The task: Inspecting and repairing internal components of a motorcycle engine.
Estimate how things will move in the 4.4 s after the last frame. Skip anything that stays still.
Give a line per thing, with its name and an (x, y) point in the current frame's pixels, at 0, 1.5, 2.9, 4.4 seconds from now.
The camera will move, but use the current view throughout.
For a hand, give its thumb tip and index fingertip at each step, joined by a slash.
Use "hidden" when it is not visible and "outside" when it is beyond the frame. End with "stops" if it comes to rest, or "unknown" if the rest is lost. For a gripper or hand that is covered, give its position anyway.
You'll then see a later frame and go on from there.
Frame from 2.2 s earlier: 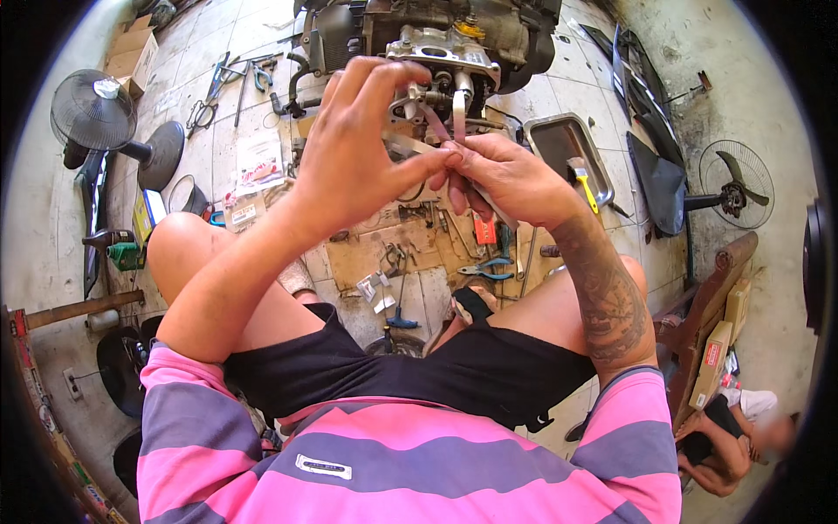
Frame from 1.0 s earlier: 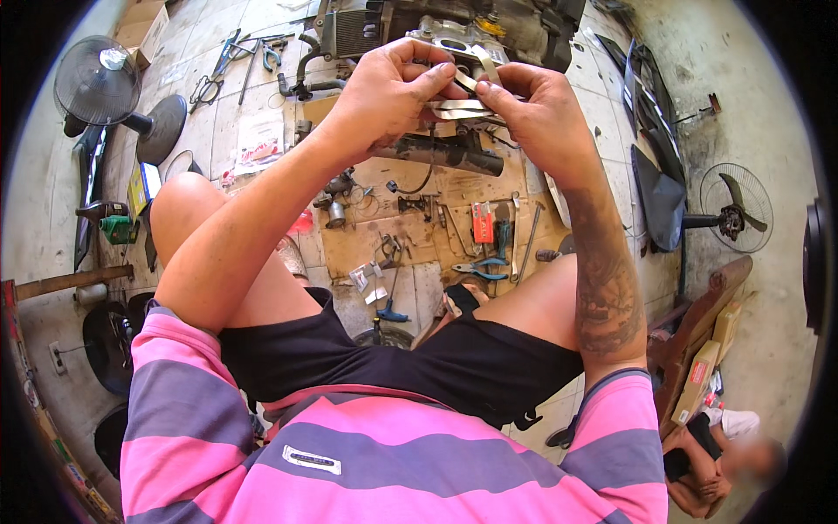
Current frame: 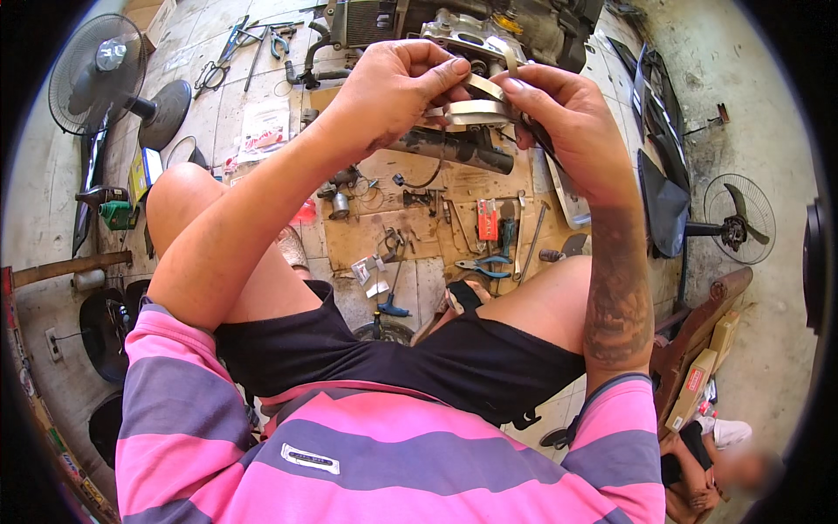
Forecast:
metal feeler gauge set: (500, 105) (483, 80) (492, 79) (477, 81)
left hand: (465, 65)/(467, 75) (442, 62)/(448, 53) (445, 59)/(450, 43) (450, 56)/(449, 48)
right hand: (507, 87)/(488, 82) (476, 57)/(484, 50) (489, 58)/(498, 54) (476, 58)/(482, 56)

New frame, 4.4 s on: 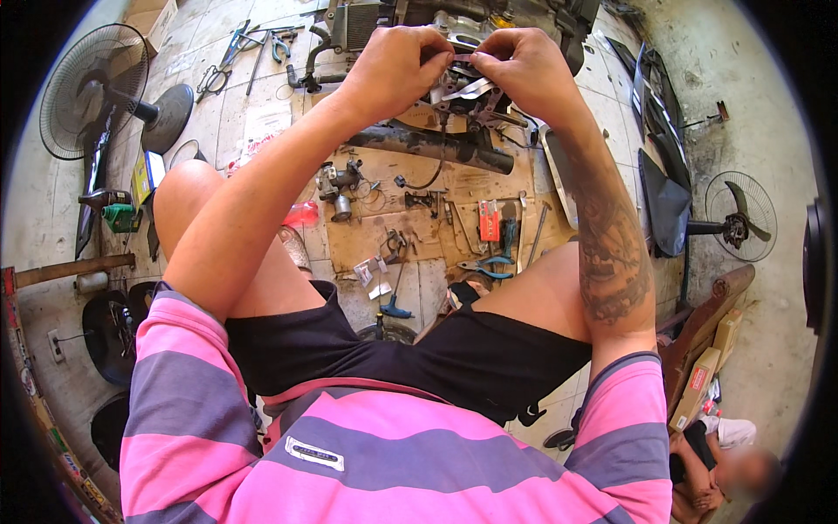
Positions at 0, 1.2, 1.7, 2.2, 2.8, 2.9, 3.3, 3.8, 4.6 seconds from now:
metal feeler gauge set: (477, 81) (478, 84) (479, 84) (479, 87) (481, 87) (480, 86) (476, 88) (486, 88) (504, 84)
left hand: (449, 57)/(449, 49) (445, 64)/(439, 58) (452, 67)/(442, 62) (442, 73)/(431, 67) (451, 71)/(442, 68) (452, 71)/(443, 69) (451, 69)/(440, 71) (449, 70)/(442, 66) (445, 58)/(446, 45)
right hand: (476, 59)/(481, 56) (470, 59)/(477, 57) (473, 60)/(478, 61) (472, 61)/(477, 56) (474, 60)/(478, 55) (474, 60)/(477, 56) (468, 60)/(470, 56) (476, 61)/(479, 60) (494, 62)/(496, 60)

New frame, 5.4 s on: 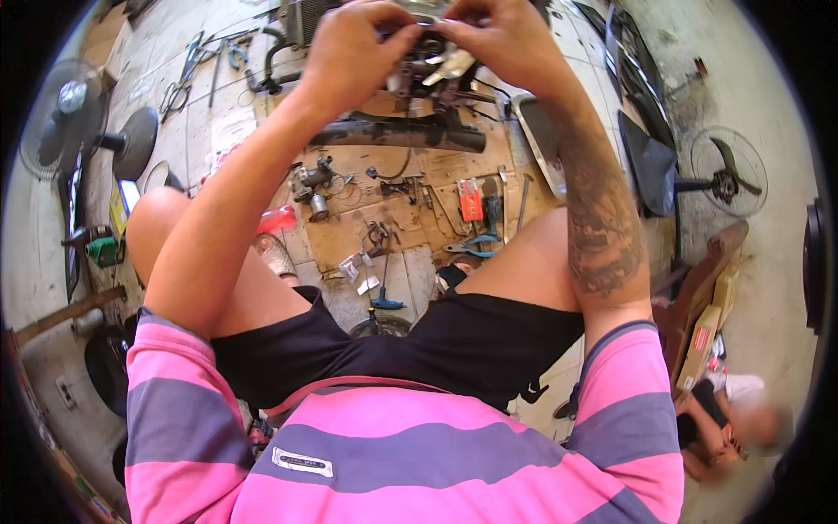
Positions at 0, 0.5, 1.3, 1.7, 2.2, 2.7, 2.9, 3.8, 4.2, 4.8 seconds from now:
metal feeler gauge set: (453, 58) (481, 9) (528, 35) (535, 42) (540, 51) (476, 67) (459, 68) (444, 68) (443, 74) (453, 76)
left hand: (414, 30)/(406, 23) (426, 52)/(420, 28) (437, 73)/(444, 40) (438, 73)/(447, 46) (441, 77)/(448, 46) (405, 43)/(407, 26) (401, 51)/(401, 39) (412, 45)/(403, 31) (415, 34)/(407, 34) (413, 40)/(423, 39)
right hand: (446, 24)/(451, 26) outside (556, 13)/(550, 11) (562, 17)/(557, 19) (562, 24)/(556, 24) (499, 35)/(496, 35) (467, 35)/(466, 35) (451, 36)/(451, 37) (449, 39)/(448, 39) (452, 47)/(455, 45)

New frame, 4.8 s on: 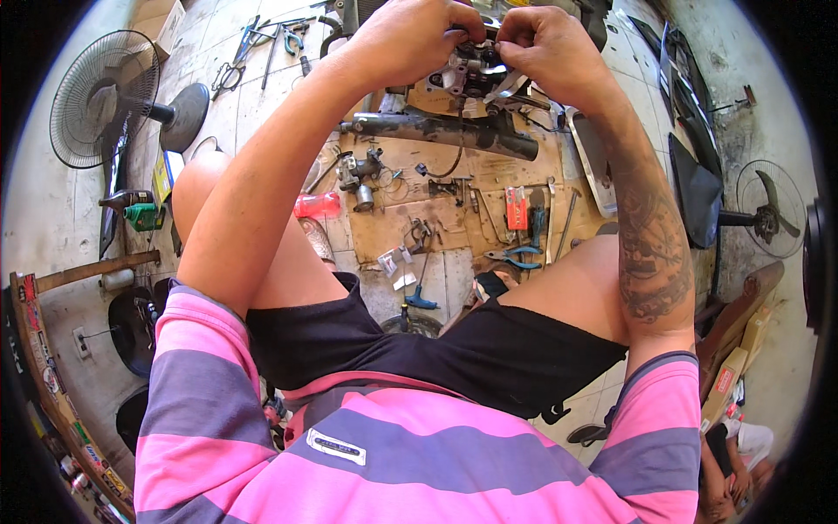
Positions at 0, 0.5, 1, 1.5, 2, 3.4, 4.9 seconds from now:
metal feeler gauge set: (508, 79) (518, 72) (521, 67) (520, 47) (494, 69) (611, 55) (486, 66)
left hand: (469, 38)/(480, 38) (457, 35)/(473, 35) (448, 31)/(461, 26) (459, 35)/(463, 26) (449, 42)/(446, 31) (466, 53)/(465, 37) (451, 46)/(443, 42)
right hand: (509, 49)/(511, 48) (519, 49)/(518, 46) (510, 43)/(511, 41) (518, 17)/(523, 20) (480, 37)/(488, 34) (596, 27)/(595, 29) (478, 36)/(486, 33)

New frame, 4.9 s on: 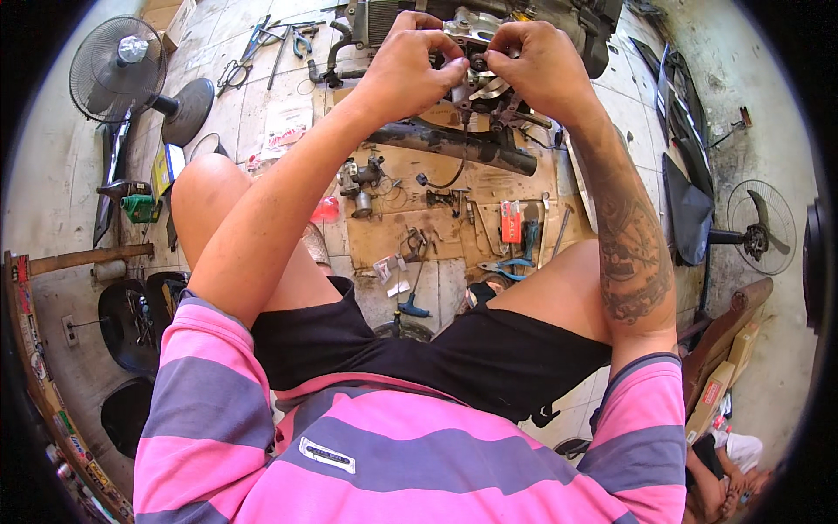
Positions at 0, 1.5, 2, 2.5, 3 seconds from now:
metal feeler gauge set: (494, 84) (513, 69) (498, 85) (509, 85) (548, 67)
left hand: (462, 63)/(454, 58) (467, 58)/(460, 46) (464, 62)/(459, 59) (468, 64)/(466, 53) (480, 77)/(481, 57)
right hand: (489, 55)/(496, 52) (505, 46)/(510, 47) (494, 57)/(501, 55) (502, 59)/(506, 59) (536, 40)/(538, 48)

